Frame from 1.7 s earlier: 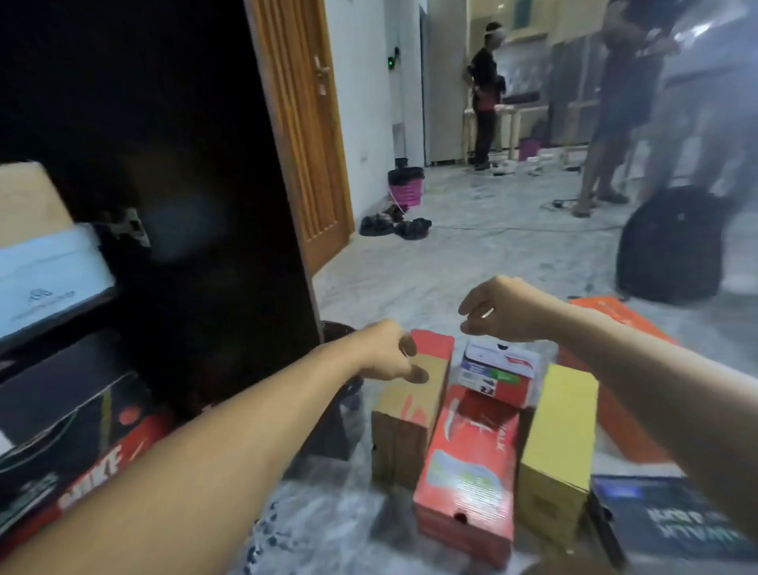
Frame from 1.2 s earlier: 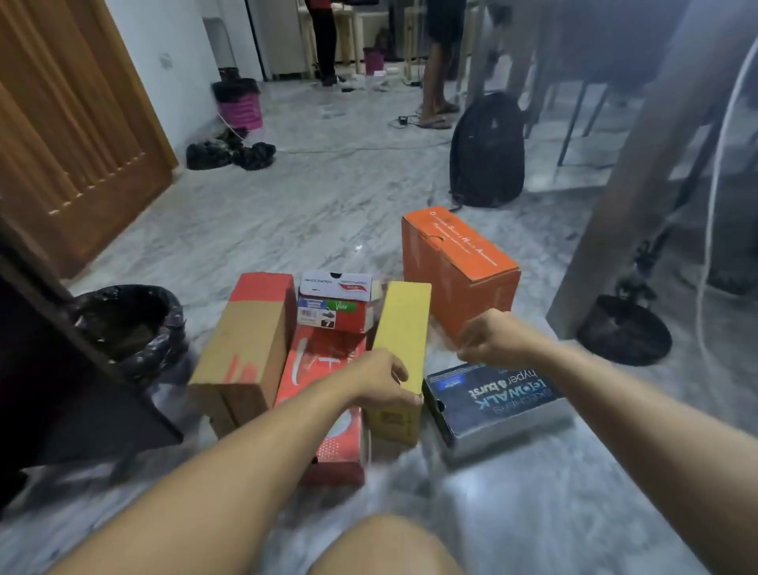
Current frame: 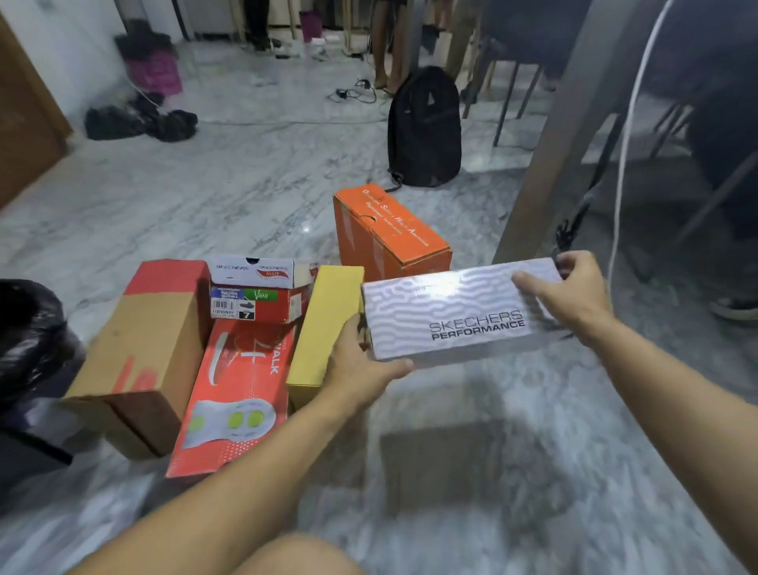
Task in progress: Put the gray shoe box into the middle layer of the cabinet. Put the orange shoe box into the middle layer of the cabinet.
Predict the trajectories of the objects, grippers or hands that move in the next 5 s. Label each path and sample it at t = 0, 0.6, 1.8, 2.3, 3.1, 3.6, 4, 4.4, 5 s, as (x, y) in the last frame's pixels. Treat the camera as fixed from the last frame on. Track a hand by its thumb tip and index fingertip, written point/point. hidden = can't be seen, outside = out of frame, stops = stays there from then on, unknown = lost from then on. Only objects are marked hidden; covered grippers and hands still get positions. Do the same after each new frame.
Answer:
gray patterned Skechers shoe box with dark lid: (464, 311) (323, 187) hidden hidden hidden hidden hidden hidden hidden
left hand: (410, 368)/(379, 315) (109, 143)/(109, 161) unknown
right hand: (513, 272)/(552, 262) (450, 129)/(455, 107) unknown

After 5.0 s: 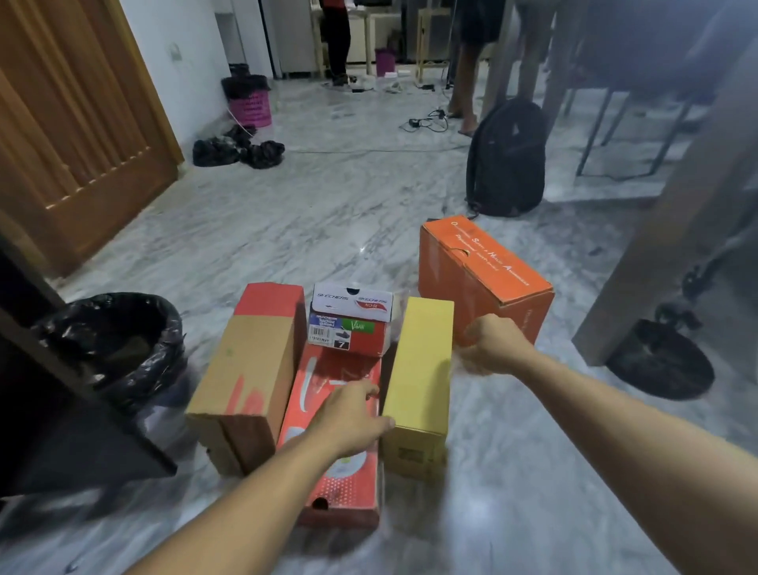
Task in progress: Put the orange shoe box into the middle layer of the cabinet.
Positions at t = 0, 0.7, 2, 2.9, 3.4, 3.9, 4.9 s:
orange safety shoe box: (483, 282) (490, 285) (597, 394) (524, 261) (386, 287) hidden hidden
left hand: (394, 418)/(377, 386) (483, 366)/(466, 337) (522, 349)/(487, 312) (418, 264)/(373, 223) (79, 347)/(144, 203) unknown
right hand: (461, 350)/(474, 356) (497, 319)/(521, 286) (689, 421)/(739, 387) (620, 251)/(638, 202) (657, 274)/(575, 151) (475, 274)/(503, 75) unknown

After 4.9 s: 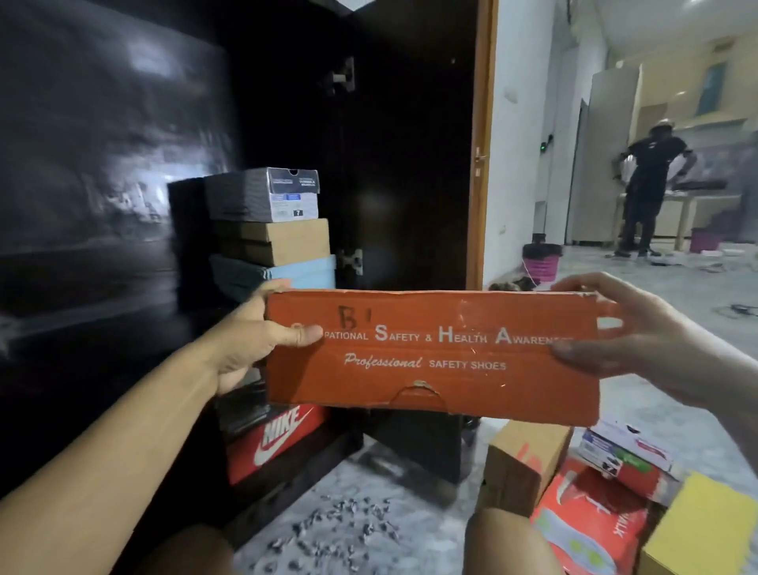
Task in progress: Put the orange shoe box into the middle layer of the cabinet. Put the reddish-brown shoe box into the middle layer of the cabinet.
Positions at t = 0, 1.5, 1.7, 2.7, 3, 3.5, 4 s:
orange safety shoe box: (432, 356) hidden (163, 303) (170, 318) stops
brown shoe box with red end: (521, 468) (521, 468) (521, 468) (521, 468) (521, 468) (521, 468) (527, 445)

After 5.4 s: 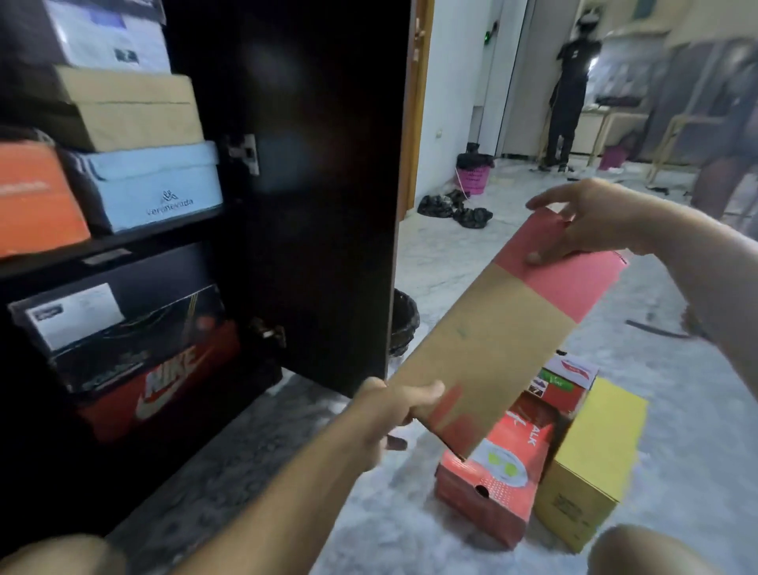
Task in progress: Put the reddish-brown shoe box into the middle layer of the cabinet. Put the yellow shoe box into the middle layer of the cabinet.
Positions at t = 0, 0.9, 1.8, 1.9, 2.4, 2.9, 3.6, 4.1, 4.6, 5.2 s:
brown shoe box with red end: (507, 332) outside outside outside outside outside outside stops
yellow shoe box: (592, 460) (592, 460) (592, 460) (592, 460) (592, 460) (592, 460) (592, 460) (592, 460) (608, 454) (667, 513)
left hand: (448, 389)/(437, 400) outside outside outside outside outside (420, 331)/(395, 311) (519, 431)/(497, 404) (546, 467)/(560, 473) (621, 538)/(622, 533)
right hand: (522, 265)/(520, 205) (191, 48)/outside outside outside outside outside (445, 283)/(450, 266) (593, 416)/(602, 408) (596, 445)/(608, 461) (679, 539)/(718, 561)

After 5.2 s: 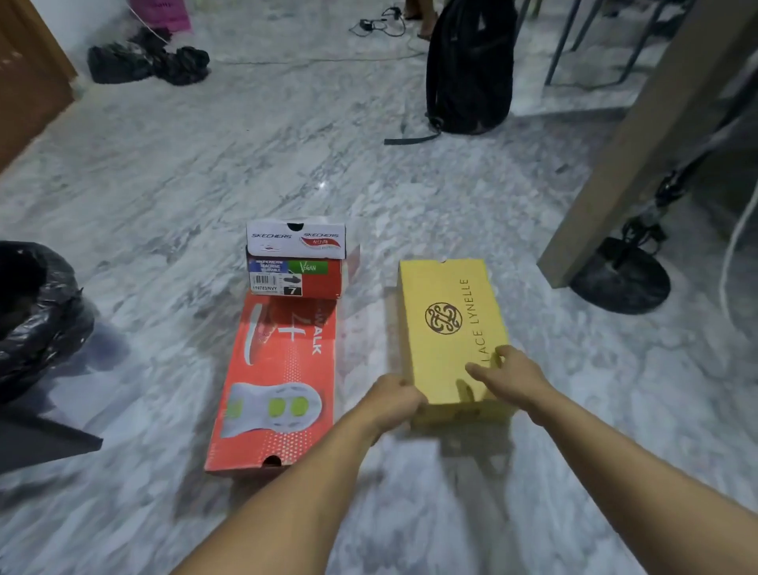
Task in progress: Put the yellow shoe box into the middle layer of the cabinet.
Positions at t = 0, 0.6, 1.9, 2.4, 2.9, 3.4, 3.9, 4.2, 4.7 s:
yellow shoe box: (454, 338) (491, 361) (413, 257) hidden hidden hidden hidden hidden hidden
left hand: (421, 409)/(422, 397) (415, 348)/(384, 316) (239, 308)/(172, 196) unknown
right hand: (466, 363)/(496, 354) (540, 430)/(532, 354) (533, 239)/(553, 154) unknown

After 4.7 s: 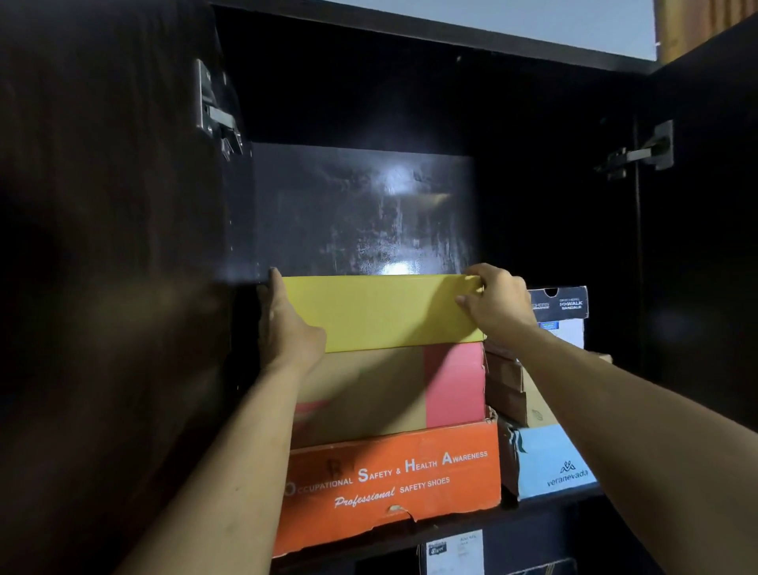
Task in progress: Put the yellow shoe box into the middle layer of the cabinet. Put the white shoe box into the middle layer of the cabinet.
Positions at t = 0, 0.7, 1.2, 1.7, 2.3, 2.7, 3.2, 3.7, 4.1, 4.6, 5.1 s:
yellow shoe box: (379, 312) (382, 311) (387, 326) stops
left hand: (313, 328)/(270, 266) (334, 330)/(277, 285) (716, 536)/(642, 455) unknown
right hand: (458, 296)/(466, 270) (470, 309)/(478, 275) outside unknown

